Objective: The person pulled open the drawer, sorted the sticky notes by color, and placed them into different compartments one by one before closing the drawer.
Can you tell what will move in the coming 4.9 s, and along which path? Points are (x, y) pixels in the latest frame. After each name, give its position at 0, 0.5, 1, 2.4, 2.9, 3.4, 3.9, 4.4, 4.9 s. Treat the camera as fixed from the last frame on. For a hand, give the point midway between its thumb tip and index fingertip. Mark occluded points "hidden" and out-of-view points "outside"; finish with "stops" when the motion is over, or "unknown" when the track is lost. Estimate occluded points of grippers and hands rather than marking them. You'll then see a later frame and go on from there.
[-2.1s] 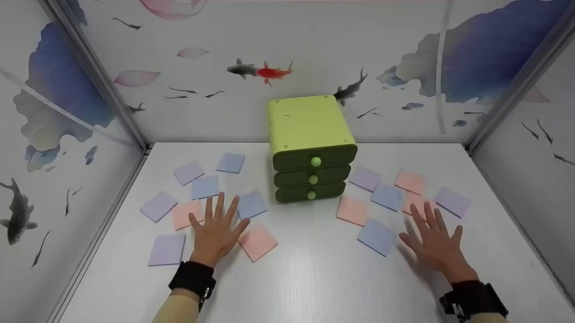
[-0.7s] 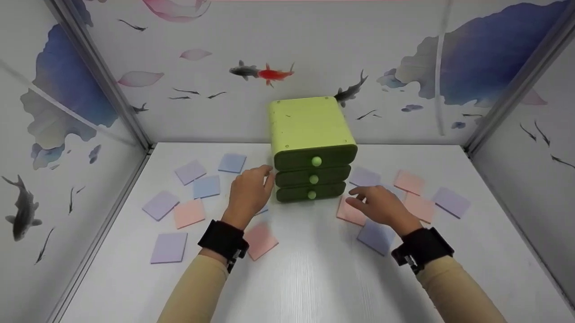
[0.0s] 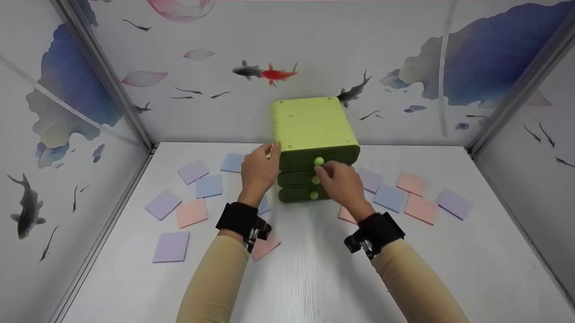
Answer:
dark green drawer with knob: (318, 157) (318, 156) (320, 159) (324, 177) stops
right hand: (321, 172) (324, 169) (324, 174) (331, 209) (333, 212) (336, 225) (372, 227) (377, 233) (377, 232)

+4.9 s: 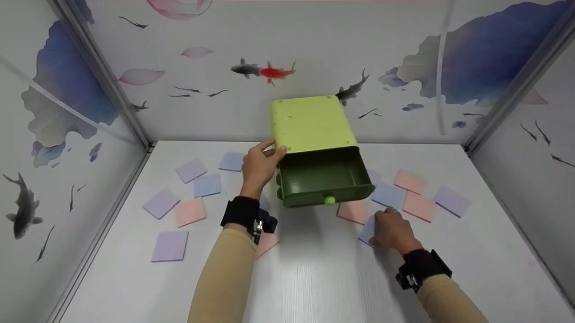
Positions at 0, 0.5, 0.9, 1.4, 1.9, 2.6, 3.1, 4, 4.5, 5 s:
blue sticky note pad: (369, 233) (372, 235) (376, 235) (380, 232) (390, 216) (399, 175) (378, 154) (340, 173) (335, 180) (335, 180)
right hand: (375, 230) (379, 229) (384, 224) (383, 219) (393, 201) (403, 159) (384, 139) (340, 159) (337, 171) (336, 173)

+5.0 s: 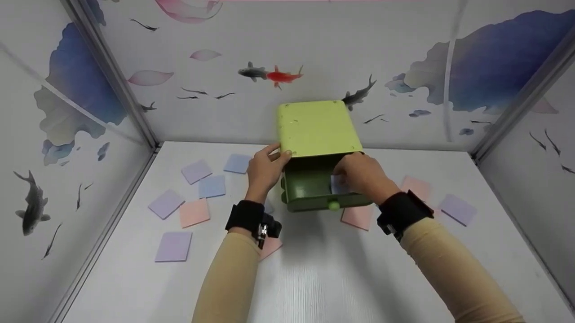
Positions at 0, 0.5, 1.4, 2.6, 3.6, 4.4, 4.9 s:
blue sticky note pad: (394, 205) (394, 205) (394, 205) (394, 205) (394, 205) (383, 196) (381, 203)
right hand: (341, 178) (342, 181) (348, 177) (390, 166) (387, 201) (387, 203) (385, 209)

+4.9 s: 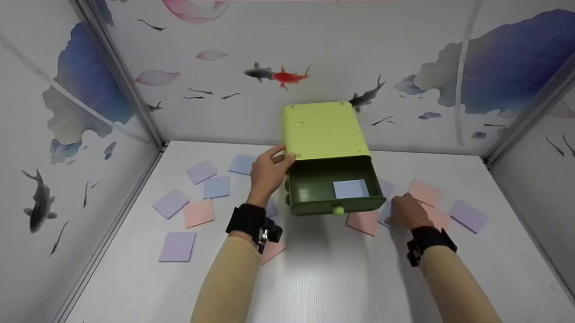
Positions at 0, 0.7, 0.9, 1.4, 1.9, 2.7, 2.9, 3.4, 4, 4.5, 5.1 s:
blue sticky note pad: (386, 214) (387, 215) (391, 220) (394, 221) (399, 213) (404, 186) (403, 180) (396, 169) (366, 172) (353, 184) (349, 187)
right hand: (391, 214) (394, 210) (397, 208) (397, 207) (402, 198) (408, 170) (408, 164) (403, 153) (368, 156) (351, 170) (347, 178)

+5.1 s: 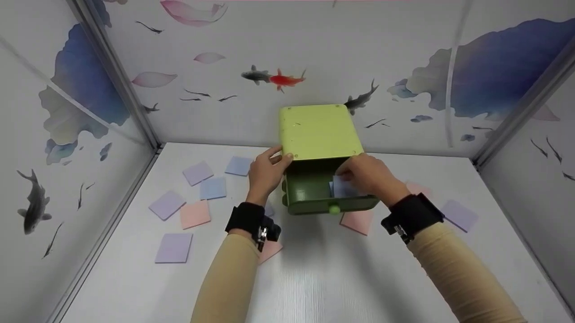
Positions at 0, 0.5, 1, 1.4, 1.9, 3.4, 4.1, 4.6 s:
left hand: (292, 151) (292, 151) (291, 151) (291, 151) (292, 151) (268, 200) (268, 205) (266, 198)
right hand: (343, 178) (342, 182) (342, 183) (345, 176) (367, 150) (358, 152) stops

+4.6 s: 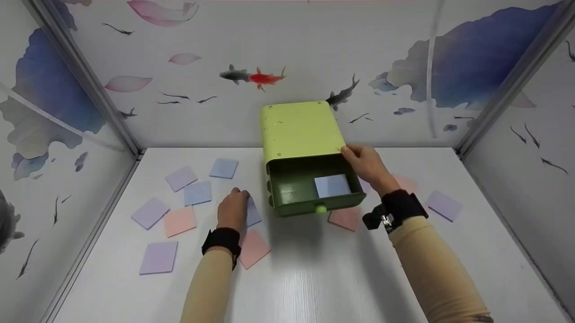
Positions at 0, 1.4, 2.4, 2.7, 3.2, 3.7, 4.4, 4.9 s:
blue sticky note pad: (252, 212) (238, 187) (272, 168) (294, 172) (304, 186) (308, 190) (308, 191) (302, 192)
left hand: (252, 200) (241, 175) (271, 157) (295, 158) (308, 173) (309, 180) stops

